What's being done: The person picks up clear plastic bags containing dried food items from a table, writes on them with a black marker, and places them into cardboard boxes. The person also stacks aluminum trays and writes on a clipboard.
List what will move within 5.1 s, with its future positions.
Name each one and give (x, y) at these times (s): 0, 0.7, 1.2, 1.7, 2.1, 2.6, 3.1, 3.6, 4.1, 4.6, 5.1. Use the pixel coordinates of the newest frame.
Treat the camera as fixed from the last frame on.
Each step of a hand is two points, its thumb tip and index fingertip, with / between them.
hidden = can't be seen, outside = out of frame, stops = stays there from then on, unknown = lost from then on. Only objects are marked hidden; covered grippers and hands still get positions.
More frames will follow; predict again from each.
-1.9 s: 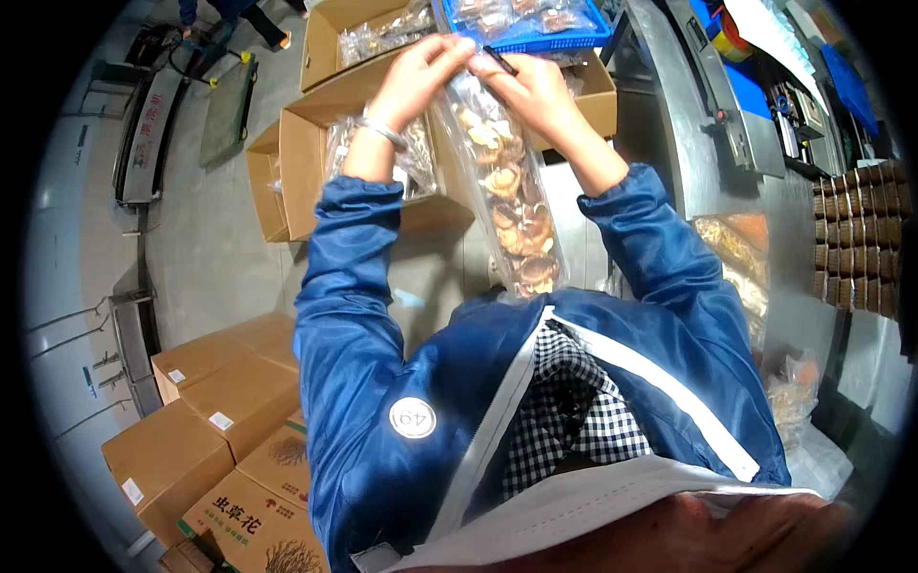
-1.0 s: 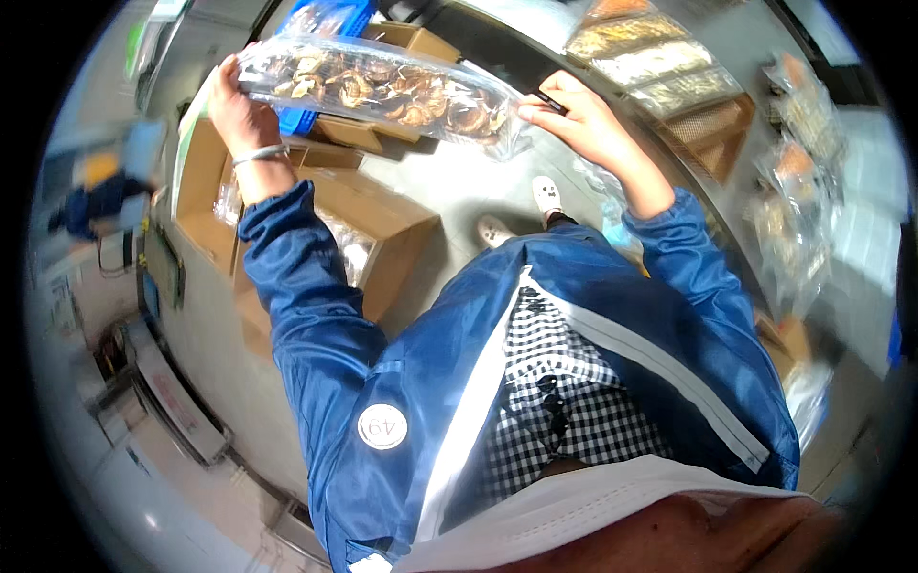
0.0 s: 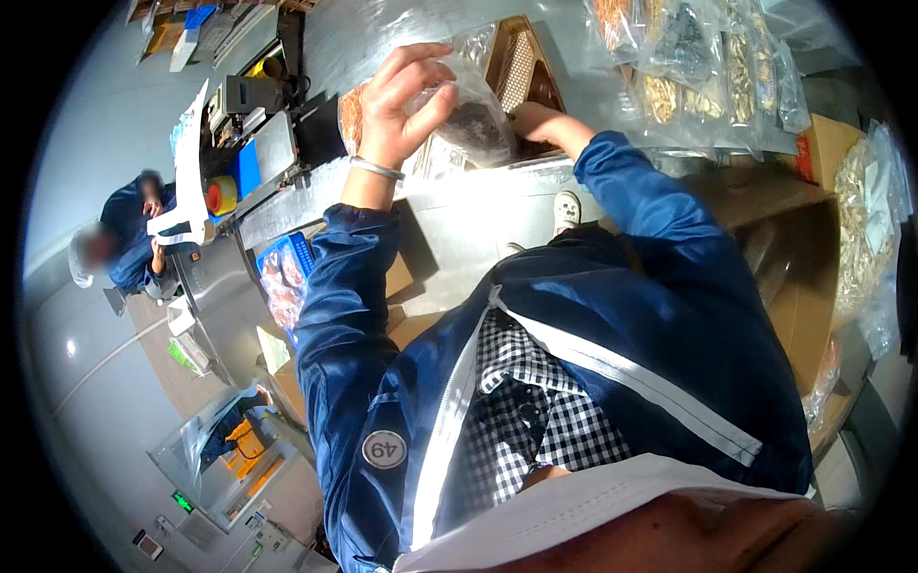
long clear bag of brown dried mushrooms: (466, 117) (495, 98) (511, 112) (503, 110) (491, 101) (472, 104) (457, 105) (450, 102) (452, 84) (459, 94) (471, 53)
black pen: hidden hidden (573, 92) (563, 82) (548, 68) (544, 64) (510, 52) (517, 78) (520, 74) (513, 60) (513, 20)
left hand: (455, 87)/(449, 76) (515, 37)/(524, 38) (558, 75)/(570, 72) (558, 71)/(556, 68) (542, 55)/(538, 50) (512, 53)/(509, 50) (497, 44)/(496, 41) (501, 52)/(495, 27) (495, 83)/(490, 49) (451, 150)/(434, 114) (466, 127)/(453, 95)
right hand: (507, 124)/(512, 129) (515, 121)/(509, 116) (557, 91)/(569, 88) (544, 83)/(561, 80) (528, 73)/(543, 70) (520, 65)/(529, 63) (496, 59)/(499, 63) (498, 84)/(503, 89) (499, 79)/(499, 82) (492, 63)/(507, 65) (498, 22)/(521, 21)

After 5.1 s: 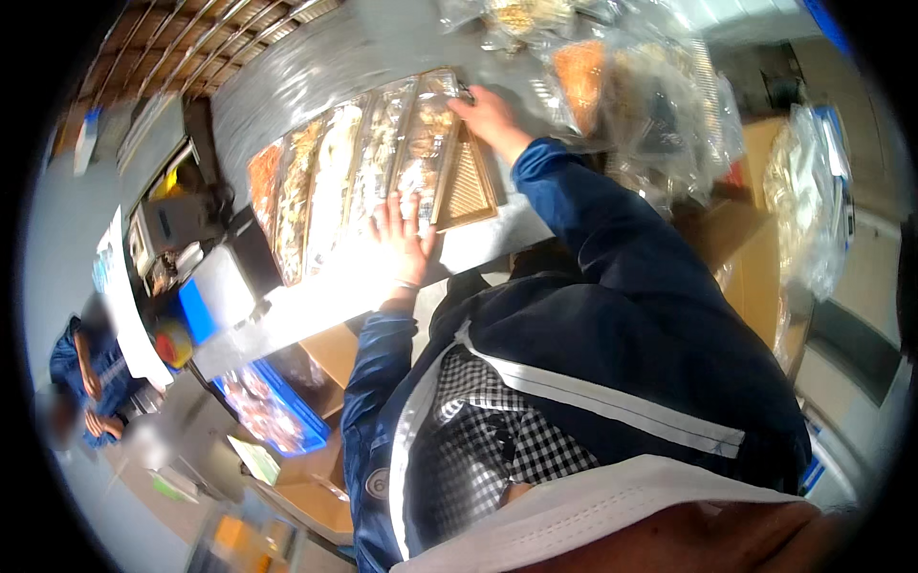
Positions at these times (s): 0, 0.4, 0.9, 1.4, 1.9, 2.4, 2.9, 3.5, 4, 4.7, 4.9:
triangular clear bag of black dried fungus: (653, 115) (653, 115) (609, 148) (464, 363) (422, 423) (397, 423) (411, 401) (392, 421) (344, 431) (378, 425) (420, 429)
black pen: (466, 96) (536, 114) (661, 168) (576, 245) (442, 358) (326, 446) (355, 399) (367, 402) (378, 404) (329, 374) (350, 421)
left hand: (434, 228)/(414, 195) (471, 173)/(440, 146) (622, 188)/(588, 135) (480, 379)/(443, 335) (448, 435)/(395, 395) (397, 425)/(367, 402) (428, 397)/(377, 384) (400, 417)/(360, 381) (324, 447)/(322, 406) (392, 429)/(354, 405) (426, 434)/(391, 394)
right hand: (454, 103)/(472, 95) (666, 117)/(683, 119) (641, 177)/(634, 142) (465, 169)/(469, 177) (295, 388)/(309, 365) (321, 467)/(332, 443) (345, 407)/(346, 402) (369, 406)/(361, 395) (364, 422)/(366, 407) (321, 395)/(322, 386) (365, 433)/(344, 409)

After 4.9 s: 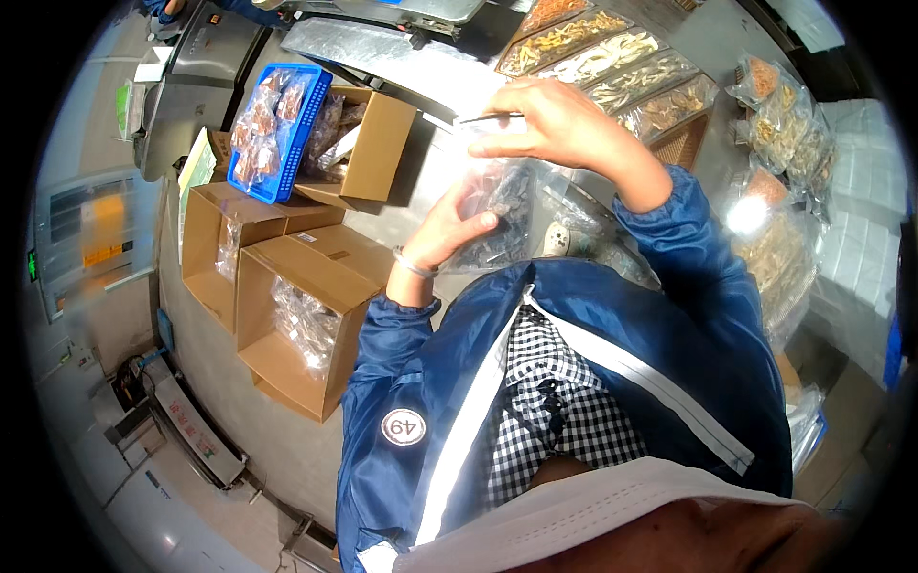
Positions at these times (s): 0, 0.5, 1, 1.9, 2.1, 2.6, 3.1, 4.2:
triangular clear bag of black dried fungus: (499, 208) (542, 214) (537, 217) (486, 224) (481, 222) (458, 202) (474, 156) (685, 156)
black pen: (491, 117) (543, 114) (576, 128) (504, 136) (514, 155) (511, 192) (534, 141) (693, 169)
left hand: (500, 216)/(495, 168) (518, 207)/(517, 181) (516, 184)/(534, 167) (452, 160)/(478, 158) (454, 156)/(478, 157) (415, 133)/(434, 138) (391, 111)/(420, 102) (677, 186)/(683, 171)
right hand: (490, 138)/(496, 108) (542, 135)/(543, 128) (570, 152)/(557, 142) (504, 143)/(488, 115) (505, 176)/(507, 168) (496, 203)/(487, 185) (527, 149)/(532, 140) (679, 169)/(687, 167)

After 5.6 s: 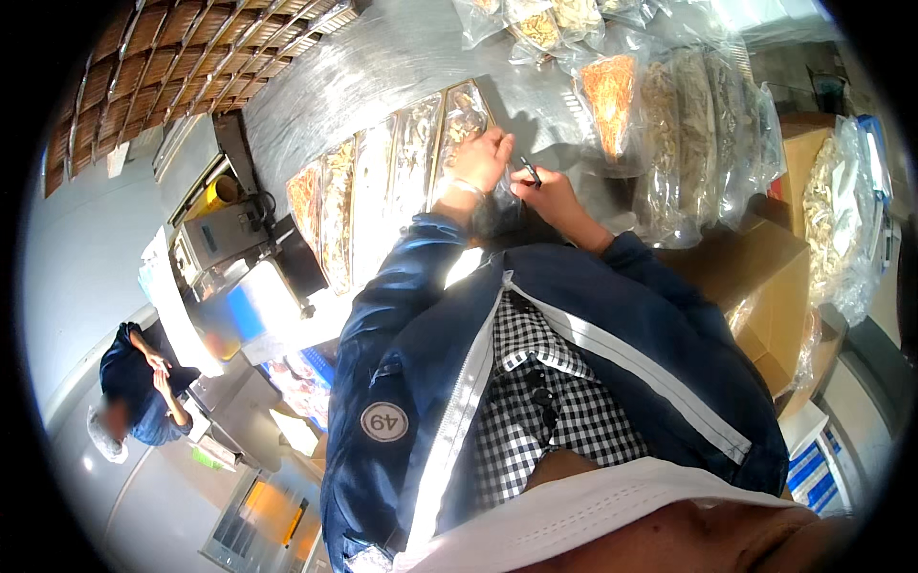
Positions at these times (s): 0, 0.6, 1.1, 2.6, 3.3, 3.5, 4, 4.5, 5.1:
triangular clear bag of black dried fungus: (501, 201) (507, 184) (502, 190) (513, 222) (509, 217) (507, 216) (499, 211) (504, 208) (517, 196)
black pen: (529, 170) (523, 180) (524, 173) (533, 191) (522, 182) (521, 185) (537, 202) (536, 200) (538, 194)
left hand: (512, 137)/(502, 141) (495, 168)/(492, 152) (500, 170)/(496, 153) (498, 239)/(502, 211) (500, 244)/(493, 204) (505, 245)/(493, 201) (510, 248)/(513, 219) (513, 247)/(510, 216) (519, 245)/(521, 212)
right hand: (515, 190)/(515, 178) (507, 197)/(517, 161) (506, 192)/(505, 183) (520, 199)/(528, 208) (517, 196)/(521, 196) (516, 196)/(520, 190) (517, 211)/(518, 213) (518, 218)/(519, 220) (519, 206)/(527, 203)

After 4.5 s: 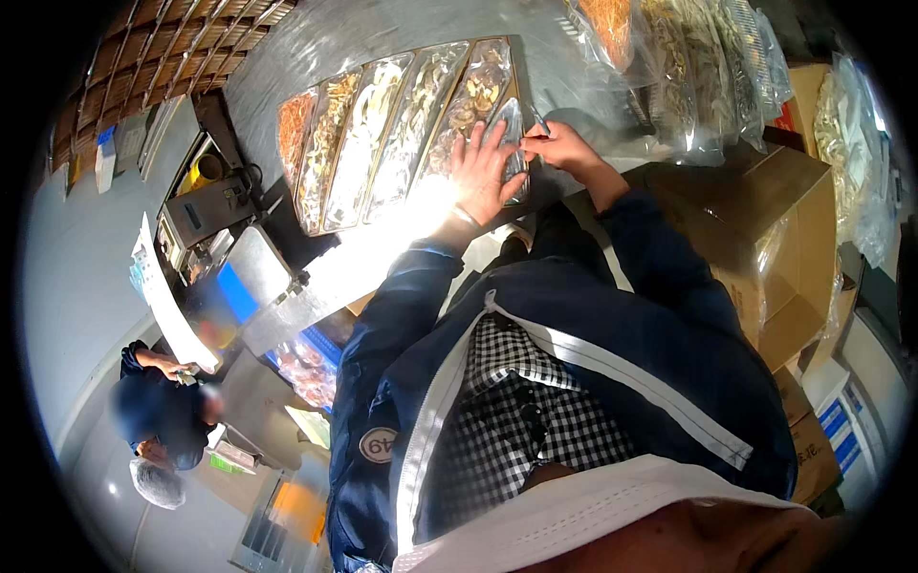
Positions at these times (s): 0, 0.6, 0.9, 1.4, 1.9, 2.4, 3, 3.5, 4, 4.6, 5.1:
long clear bag of brown dried mushrooms: (468, 115) (468, 115) (468, 115) (468, 115) (468, 115) (468, 115) (468, 115) (483, 84) hidden hidden hidden
triangular clear bag of black dried fungus: (508, 143) (520, 130) (526, 127) (530, 126) (522, 137) (519, 114) (507, 84) (550, 94) hidden hidden hidden
black pen: (542, 126) (543, 123) (552, 123) (548, 127) (540, 114) (534, 73) (530, 56) hidden hidden hidden hidden
brown divided tray with bags of dried food: (402, 136) (402, 136) (402, 136) (402, 136) (402, 136) (402, 136) (393, 103) (402, 122) hidden hidden hidden
left hand: (523, 179)/(516, 144) (529, 176)/(527, 138) (532, 175)/(524, 131) (533, 173)/(526, 130) (520, 185)/(503, 137) (521, 146)/(494, 105) (310, 179)/(297, 194) (317, 189)/(345, 185) (74, 321)/(66, 268) unknown
right hand: (524, 147)/(526, 150) (524, 137)/(532, 134) (533, 145)/(537, 146) (530, 137)/(539, 142) (526, 125)/(535, 128) (519, 85)/(526, 90) (514, 53)/(523, 61) (563, 79)/(547, 82) unknown

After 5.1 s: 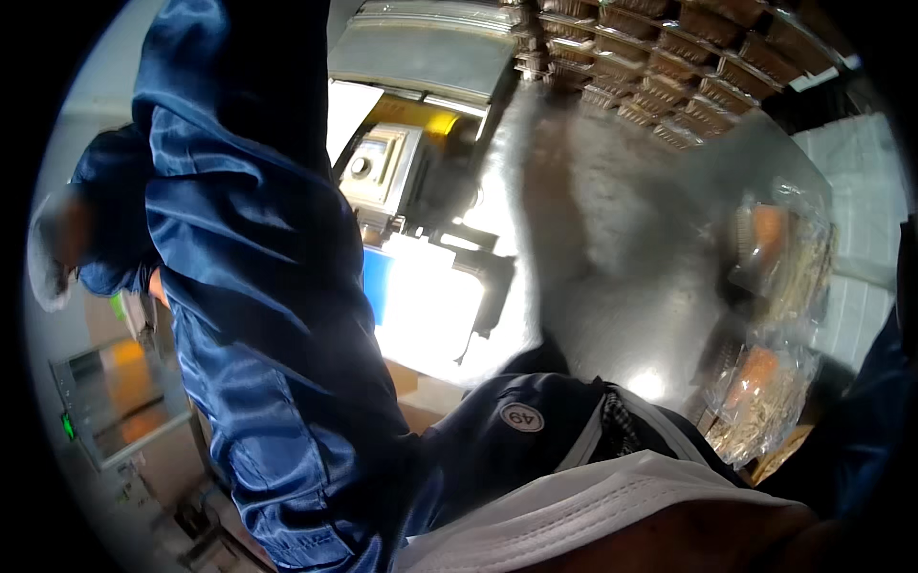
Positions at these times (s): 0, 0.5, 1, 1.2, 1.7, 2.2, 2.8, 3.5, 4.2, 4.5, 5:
black pen: hidden hidden hidden hidden hidden hidden (300, 229) (459, 284) (584, 327) (579, 321) hidden
large white sheet with writing: (344, 115) (344, 115) (286, 158) (286, 164) (299, 107) (310, 136) (304, 224) (257, 224) stops
yellow tape roll on orange dispenser: (292, 277) (292, 277) (292, 277) (292, 277) (292, 277) (294, 272) (240, 349) (305, 283) (305, 283) (305, 283) hidden

